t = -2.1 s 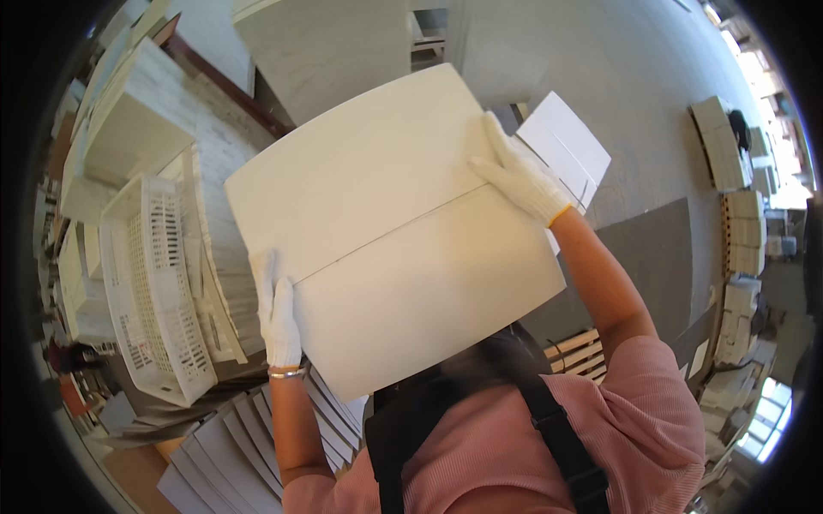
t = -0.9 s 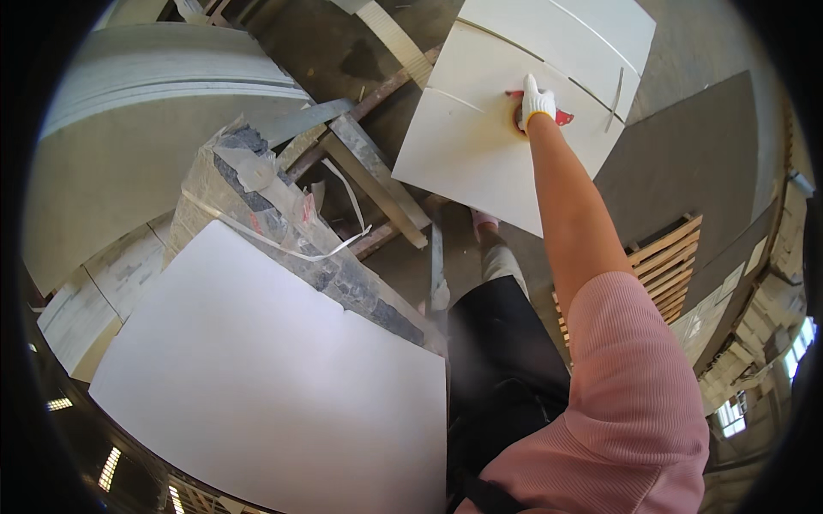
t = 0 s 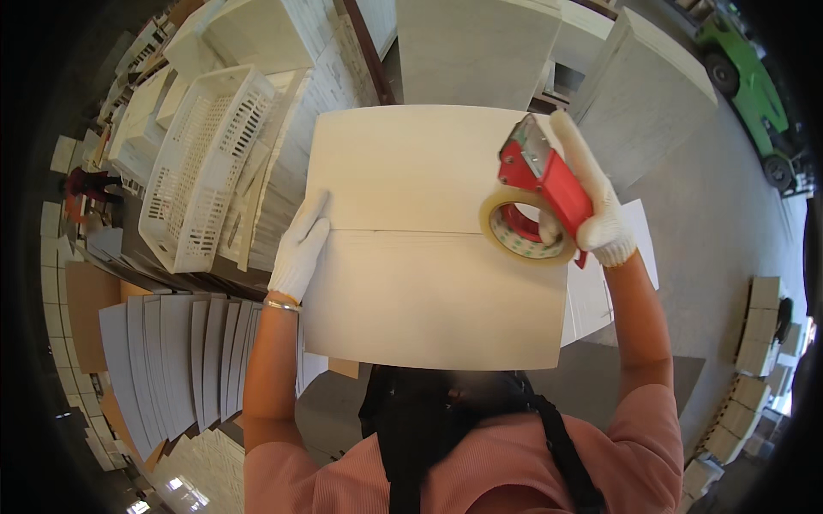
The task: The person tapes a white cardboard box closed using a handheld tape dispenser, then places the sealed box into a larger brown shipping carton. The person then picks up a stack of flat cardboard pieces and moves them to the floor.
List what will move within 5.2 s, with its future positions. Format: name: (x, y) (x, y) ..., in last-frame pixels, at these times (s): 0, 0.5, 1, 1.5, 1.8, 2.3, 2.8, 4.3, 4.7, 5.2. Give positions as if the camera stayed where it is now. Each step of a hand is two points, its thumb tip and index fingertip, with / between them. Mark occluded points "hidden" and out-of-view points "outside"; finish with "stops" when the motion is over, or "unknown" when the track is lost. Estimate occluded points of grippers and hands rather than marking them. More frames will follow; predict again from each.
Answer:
red tape dispenser with clear tape roll: (538, 199) (518, 201) (474, 214) (511, 189) (506, 184) (511, 194) (506, 197) (450, 178) (435, 175) (425, 180)
left hand: (323, 222)/(323, 197) (344, 222)/(347, 195) (341, 209)/(336, 174) (458, 222)/(458, 170) (453, 186)/(455, 177) (458, 181)/(460, 175) (393, 159)/(409, 155) (435, 226)/(427, 170) (423, 221)/(417, 171) (420, 221)/(400, 165)
right hand: (576, 242)/(548, 132) (547, 224)/(527, 147) (512, 229)/(474, 171) (526, 213)/(511, 149) (520, 206)/(508, 145) (520, 214)/(510, 152) (527, 216)/(516, 153) (462, 224)/(498, 123) (445, 215)/(491, 121) (430, 230)/(465, 141)

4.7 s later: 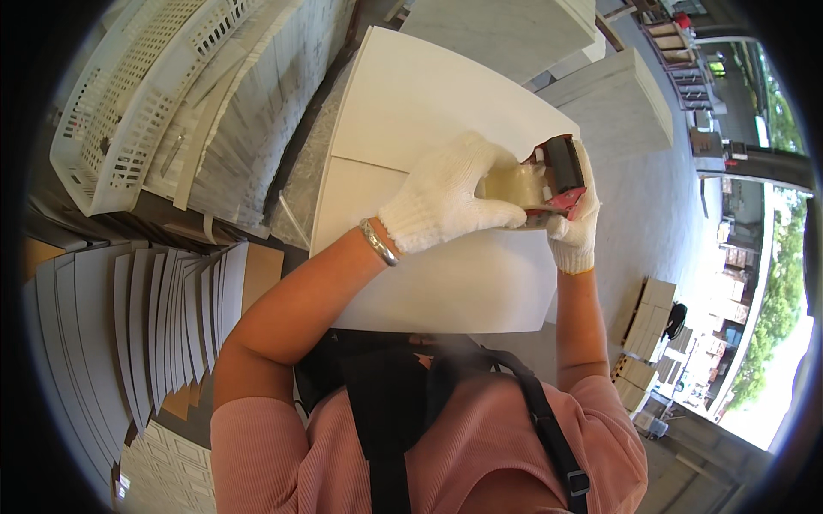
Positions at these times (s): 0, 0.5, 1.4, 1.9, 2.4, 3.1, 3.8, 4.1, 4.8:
red tape dispenser with clear tape roll: (535, 181) (531, 184) (520, 195) (516, 204) (501, 198) (495, 201) (497, 196) (497, 186) (501, 167)
left hand: (513, 218)/(506, 164) (518, 220)/(509, 160) (502, 188)/(515, 166) (498, 191)/(501, 181) (459, 183)/(456, 178) (421, 155)/(412, 189) (465, 166)/(450, 195) (396, 156)/(385, 181) (387, 141)/(383, 157)
right hand: (556, 227)/(565, 141) (536, 234)/(541, 148) (531, 224)/(521, 156) (521, 230)/(512, 158) (512, 233)/(502, 151) (502, 230)/(499, 151) (503, 227)/(507, 146) (507, 217)/(512, 141) (521, 191)/(512, 124)

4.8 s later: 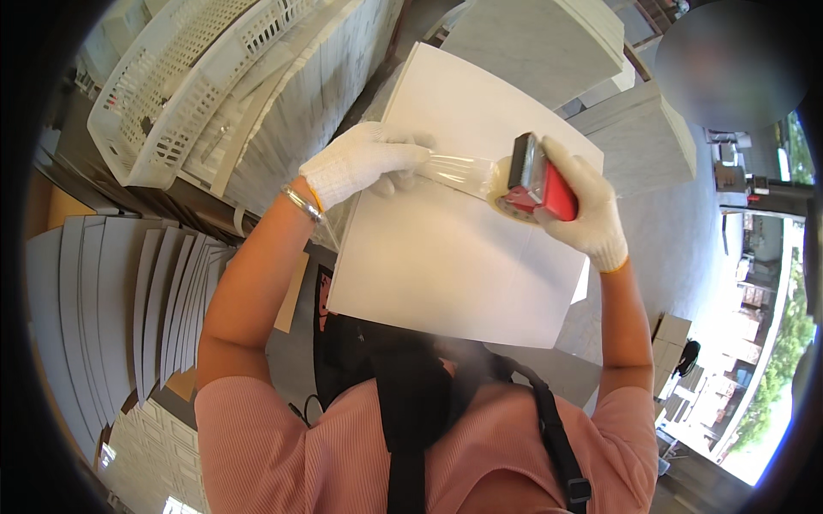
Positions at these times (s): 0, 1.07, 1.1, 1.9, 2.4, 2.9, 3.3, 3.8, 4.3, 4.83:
red tape dispenser with clear tape roll: (531, 184) (459, 188) (459, 188) (454, 185) (465, 189) (457, 185) (453, 190) (570, 243) (631, 255) (623, 254)
left hand: (430, 149)/(423, 166) (355, 150)/(352, 166) (355, 152)/(354, 166) (350, 173)/(340, 179) (362, 189)/(361, 169) (466, 62)/(454, 51) (405, 124)/(392, 97) (387, 122)/(378, 95) (386, 123)/(376, 96) (377, 124)/(369, 98)
right hand: (548, 208)/(543, 145) (503, 210)/(460, 153) (503, 210)/(460, 153) (496, 204)/(453, 150) (505, 211)/(462, 158) (490, 201)/(454, 156) (474, 208)/(448, 174) (587, 263)/(569, 228) (641, 267)/(633, 244) (632, 269)/(626, 245)

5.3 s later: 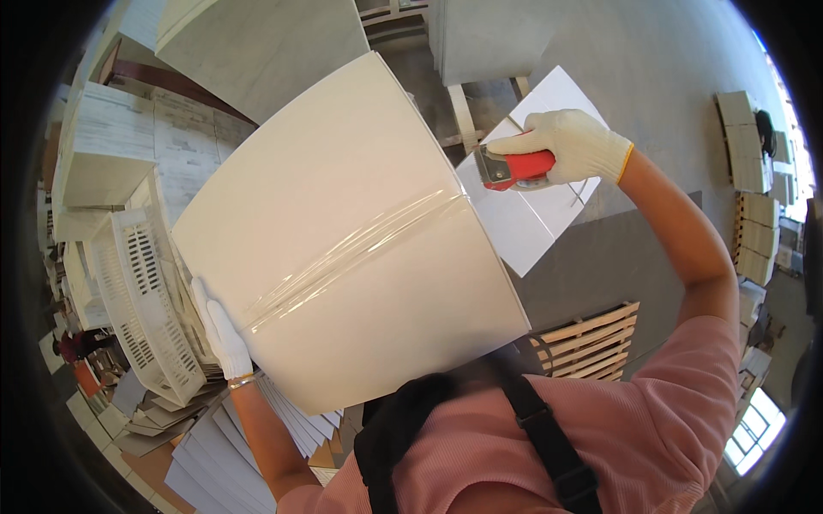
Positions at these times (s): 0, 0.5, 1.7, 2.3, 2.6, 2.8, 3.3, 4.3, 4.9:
red tape dispenser with clear tape roll: (516, 167) (493, 170) (627, 259) (564, 284) (551, 332) (534, 314) (525, 326) (336, 473) (314, 483)
left hand: (210, 301)/(196, 282) (405, 220)/(398, 179) (558, 239)/(544, 163) (434, 326)/(405, 258) (455, 384)/(415, 306) (464, 393)/(413, 311) (487, 395)/(411, 299) (388, 417)/(318, 365) (363, 435)/(302, 401)
right hand: (529, 177)/(498, 155) (523, 179)/(499, 166) (608, 243)/(593, 167) (550, 218)/(498, 209) (562, 255)/(497, 213) (543, 219)/(480, 199) (536, 237)/(490, 209) (413, 364)/(373, 306) (379, 378)/(346, 309)

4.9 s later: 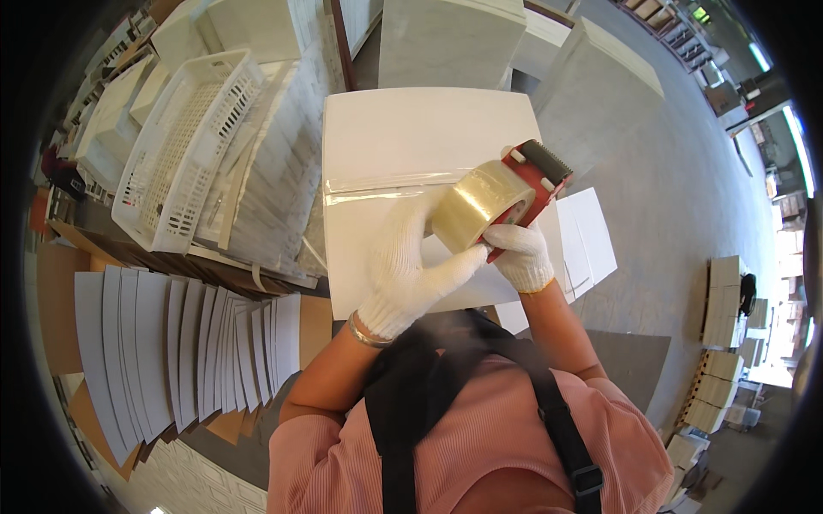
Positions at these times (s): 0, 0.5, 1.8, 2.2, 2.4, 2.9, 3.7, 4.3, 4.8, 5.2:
red tape dispenser with clear tape roll: (499, 198) (497, 206) (467, 239) stops
left hand: (479, 254)/(451, 196) (479, 259)/(456, 197) (342, 257)/(330, 229) (331, 245)/(317, 204) (366, 229)/(342, 157) (400, 211)/(387, 131) (337, 232)/(353, 204) (369, 205)/(378, 177) (281, 221)/(292, 160) (349, 237)/(338, 173)
right hand: (492, 232)/(487, 182) (485, 230)/(480, 188) (479, 242)/(488, 230) (503, 225)/(513, 214) (433, 238)/(442, 227) (383, 227)/(413, 223) (415, 186)/(422, 209) (349, 196)/(371, 207) (327, 199)/(341, 203) (299, 227)/(331, 234)

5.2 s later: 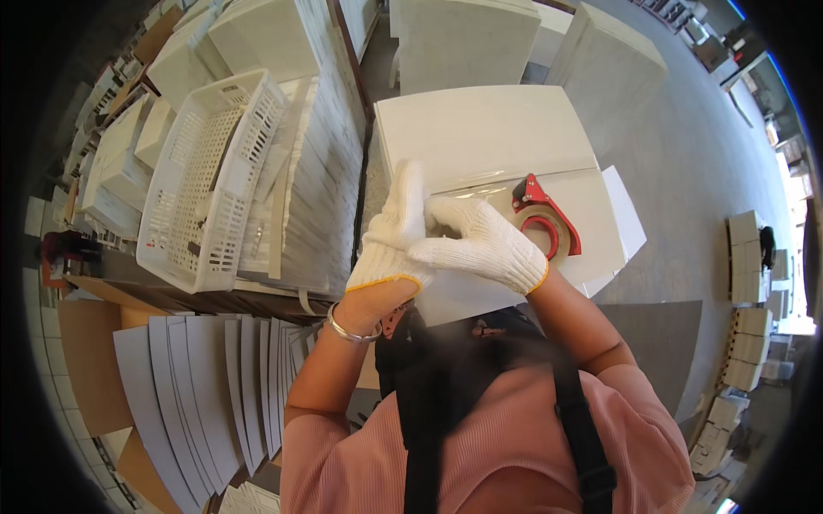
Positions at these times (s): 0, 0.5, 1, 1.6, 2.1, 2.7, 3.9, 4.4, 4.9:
red tape dispenser with clear tape roll: (543, 224) (543, 224) (543, 224) (548, 246) (521, 267) (518, 277) (505, 285) (500, 289) (498, 296)
left hand: (449, 246)/(429, 183) (393, 297)/(418, 249) (411, 272)/(385, 217) (504, 266)/(503, 262) (510, 286)/(503, 216) (495, 283)/(493, 232) (485, 292)/(479, 237) (476, 287)/(477, 231) (486, 294)/(488, 243)
right hand: (408, 242)/(429, 245) (414, 244)/(434, 240) (542, 211)/(555, 170) (546, 243)/(538, 220) (520, 255)/(511, 233) (516, 264)/(505, 236) (502, 270)/(492, 242) (497, 279)/(488, 254) (494, 285)/(484, 261)

